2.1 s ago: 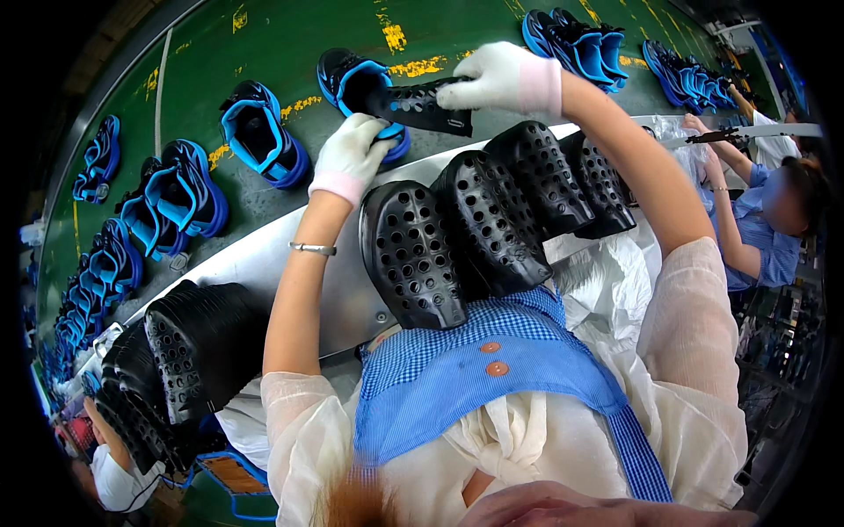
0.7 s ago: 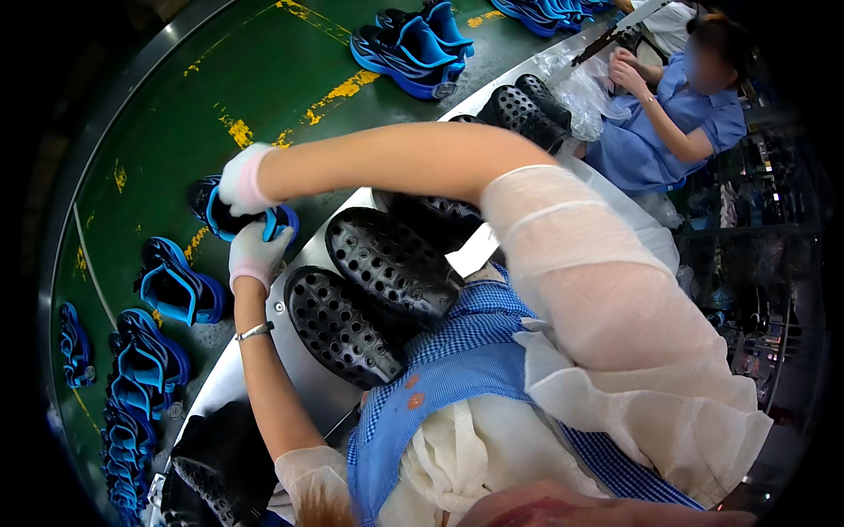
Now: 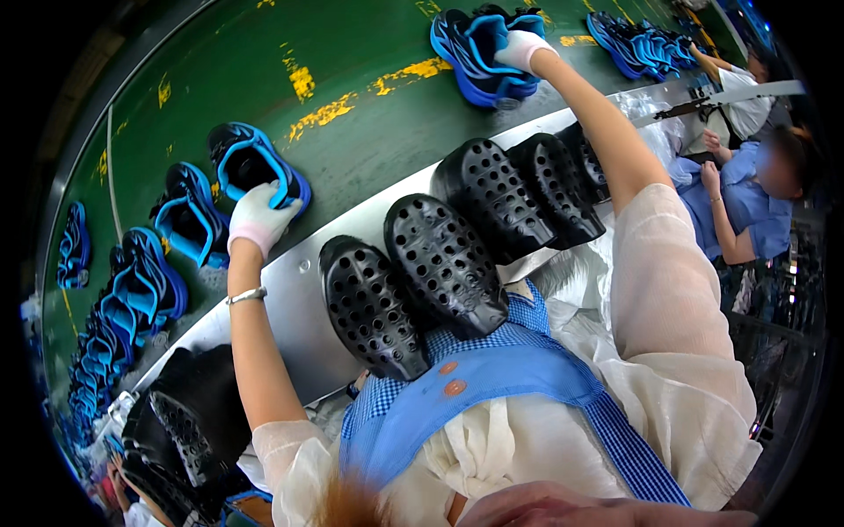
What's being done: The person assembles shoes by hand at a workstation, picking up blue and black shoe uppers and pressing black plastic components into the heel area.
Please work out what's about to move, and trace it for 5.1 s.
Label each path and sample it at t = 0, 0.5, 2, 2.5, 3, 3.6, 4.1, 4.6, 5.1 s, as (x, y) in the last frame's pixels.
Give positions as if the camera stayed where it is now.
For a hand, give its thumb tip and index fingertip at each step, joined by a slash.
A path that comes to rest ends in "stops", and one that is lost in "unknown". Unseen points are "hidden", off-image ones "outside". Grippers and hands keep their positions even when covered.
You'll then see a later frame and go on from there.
black and blue sneaker: (257, 165) (255, 163) (220, 187) stops
black and blue sneaker: (472, 59) (312, 133) (296, 123) (296, 123) (296, 123) (296, 123) (293, 127) (291, 132) (285, 123)
black and blue sneaker: (517, 37) (363, 97) (351, 93) stops
black perforated plastic insert: hidden hidden (550, 110) (295, 190) (296, 180) (331, 138) hidden hidden hidden
left hand: (298, 201)/(280, 205) (297, 198)/(284, 195) (310, 164)/(294, 125) (249, 161)/(276, 128) (264, 152)/(271, 138) (332, 179)/(319, 160) (354, 161)/(347, 153) (363, 165)/(349, 164) (334, 136)/(320, 158)
right hand: (501, 55)/(508, 52) (335, 121)/(347, 106) (590, 160)/(599, 110) (345, 217)/(348, 161) (321, 212)/(353, 174) (353, 133)/(377, 112) (313, 125)/(317, 115) (322, 132)/(315, 125) (407, 89)/(414, 84)

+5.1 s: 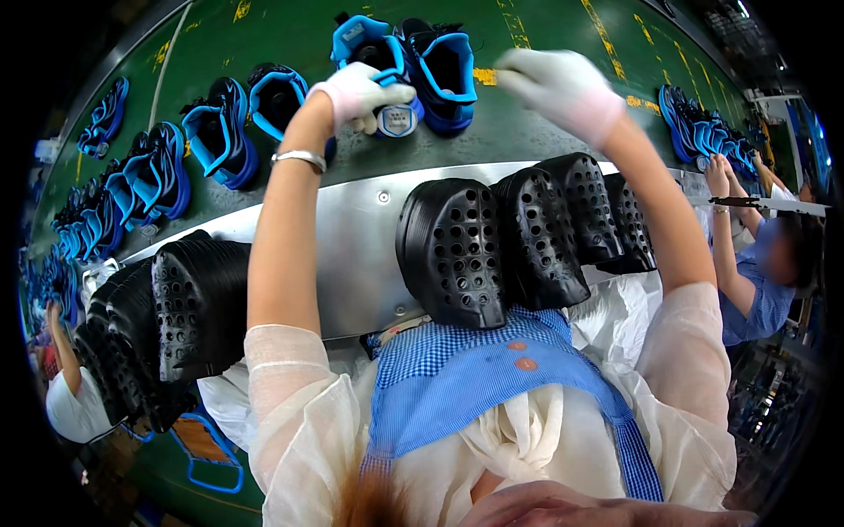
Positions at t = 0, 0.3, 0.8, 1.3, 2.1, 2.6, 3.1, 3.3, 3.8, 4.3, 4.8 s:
black and blue sneaker: (372, 63) (376, 62) (358, 83) (359, 74) (299, 85) stops
black and blue sneaker: (440, 72) (440, 72) (440, 72) (440, 72) (440, 72) (440, 72) (440, 72) (389, 64) (382, 64) (365, 66) (352, 55)
black perforated plastic insert: hidden hidden hidden hidden (548, 100) (407, 67) (467, 67) (471, 85) (457, 86) hidden hidden
left hand: (412, 94)/(389, 110) (414, 104)/(391, 118) (382, 121)/(365, 110) (388, 128)/(373, 105) (496, 118)/(506, 77) (367, 72)/(412, 65) (366, 119)/(362, 103) (396, 105)/(388, 104) (435, 115)/(421, 101) (435, 121)/(420, 122) (425, 126)/(402, 122)
right hand: (503, 74)/(507, 74) (673, 166)/(668, 161) (681, 229)/(690, 214) (681, 226)/(692, 211) (584, 165)/(594, 106) (462, 135)/(484, 124) (505, 115)/(524, 115) (506, 110)/(525, 112) (494, 80)/(521, 78) (397, 85)/(411, 82) (373, 88)/(367, 79)

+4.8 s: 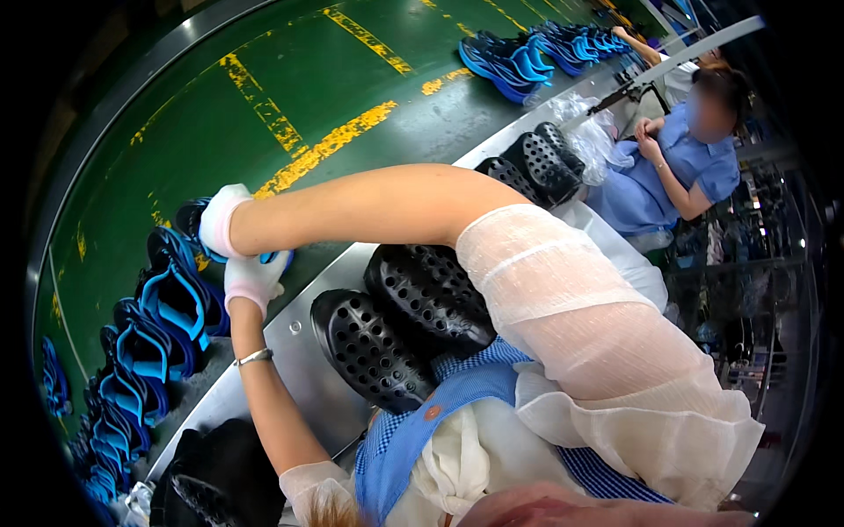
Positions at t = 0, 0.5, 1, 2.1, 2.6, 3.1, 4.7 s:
black and blue sneaker: (200, 227) (228, 231) (226, 241) (218, 240) (226, 239) (204, 245) (196, 261)
black and blue sneaker: (501, 69) (501, 69) (500, 75) (366, 112) (299, 162) (292, 160) (292, 160)
black and blue sneaker: (527, 57) (527, 57) (527, 52) (438, 80) (368, 107) (348, 119) (348, 119)
black perforated plastic insert: hidden hidden hidden hidden hidden (582, 172) (419, 168)
left hand: (288, 250)/(272, 252) (279, 249)/(262, 260) (262, 262)/(242, 277) (251, 253)/(239, 261) (258, 251)/(247, 249) (230, 267)/(207, 256) (296, 132)/(363, 109)
right hand: (232, 244)/(225, 234) (252, 216)/(255, 206) (532, 74)/(533, 74) (412, 107)/(411, 102) (370, 146)/(366, 142) (595, 153)/(589, 143) (484, 212)/(477, 160)

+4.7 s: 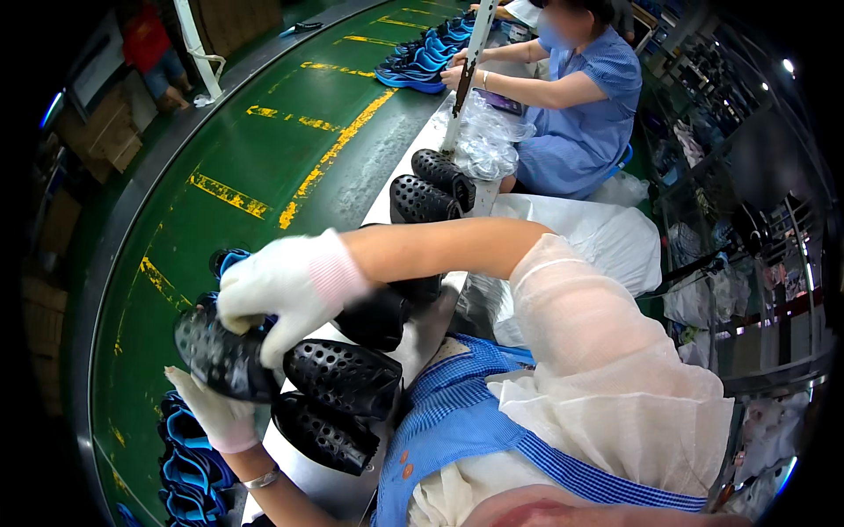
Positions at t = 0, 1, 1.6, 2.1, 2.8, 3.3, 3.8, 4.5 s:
black and blue sneaker: (240, 313) (240, 313) (246, 321) (242, 324) (237, 327) (230, 332) (228, 354) (227, 367)
black perforated plastic insert: (224, 353) (244, 331) (244, 329) hidden hidden hidden hidden hidden
left hand: (166, 362)/(197, 313) (237, 349)/(241, 345) (273, 341)/(270, 338) (276, 346)/(271, 340) (286, 342)/(281, 339) (284, 343)/(279, 347) (247, 373)/(228, 354) (225, 368)/(216, 374)
right hand: (279, 358)/(256, 321) (251, 333)/(261, 307) (235, 313)/(239, 306) (254, 328)/(251, 320) (246, 331)/(241, 329) (239, 339)/(245, 326) (425, 134)/(426, 131) (466, 167)/(468, 149)

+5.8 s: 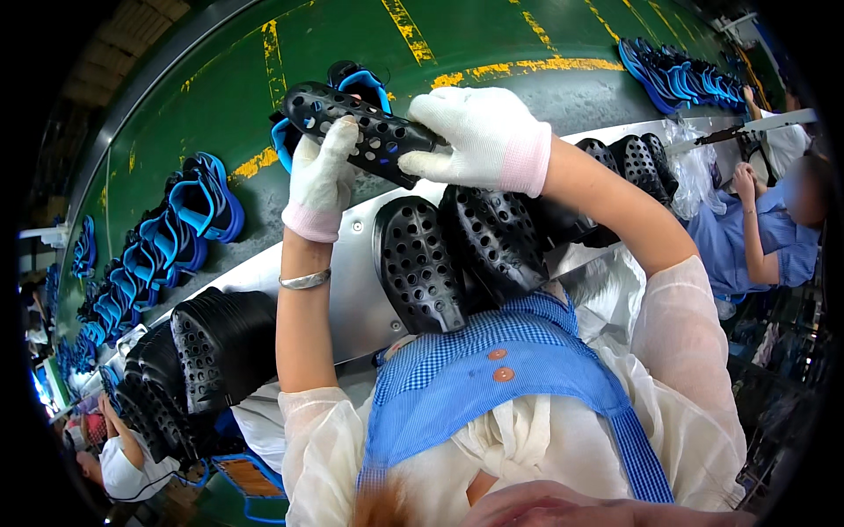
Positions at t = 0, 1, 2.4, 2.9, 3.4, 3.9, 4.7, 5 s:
black and blue sneaker: (360, 90) (358, 103) (348, 99) (368, 115) (356, 117) (358, 120) (363, 114) (356, 119)
black and blue sneaker: (649, 76) (649, 76) (649, 76) (649, 76) (649, 76) (645, 89) (483, 82) (537, 82)
black and blue sneaker: hidden hidden hidden hidden hidden (659, 89) (495, 74) (482, 69)
black perforated plastic insert: (363, 132) (413, 118) hidden hidden hidden hidden hidden hidden
left hand: (344, 121)/(355, 102) (393, 147)/(381, 128) (408, 148)/(387, 152) (393, 151)/(375, 157) (371, 160)/(357, 164) (372, 163)/(359, 166) (386, 151)/(372, 150) (375, 151)/(360, 142)
right hand: (413, 160)/(429, 128) (421, 110)/(449, 100) (361, 117)/(356, 111) (556, 53)/(562, 51) (671, 85)/(671, 89) (658, 89)/(663, 91) (500, 84)/(505, 81) (632, 106)/(626, 97)

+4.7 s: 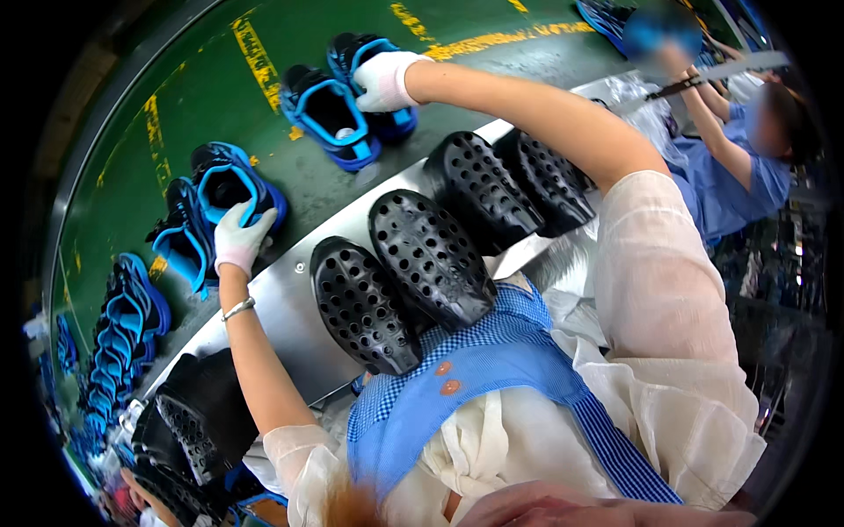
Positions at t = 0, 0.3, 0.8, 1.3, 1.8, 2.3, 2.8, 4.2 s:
black and blue sneaker: (233, 187) (231, 192) (236, 187) (214, 197) stops
black and blue sneaker: (328, 119) (355, 121) (355, 121) (355, 121) (355, 121) (355, 121) (292, 135) (287, 126)
black perforated plastic insert: hidden (589, 150) (591, 148) (593, 149) (438, 107) (272, 149) (356, 117) hidden
left hand: (272, 212)/(260, 213) (264, 212)/(250, 206) (248, 211)/(230, 185) (271, 196)/(262, 172) (268, 119)/(316, 93) (225, 125)/(251, 105) (321, 157)/(308, 138) (359, 159)/(345, 156)
right hand: (365, 102)/(375, 93) (524, 86)/(517, 75) (613, 178)/(613, 151) (615, 179)/(621, 161) (509, 141)/(506, 96) (322, 171)/(345, 137) (384, 113)/(403, 95) (318, 126)/(312, 121)

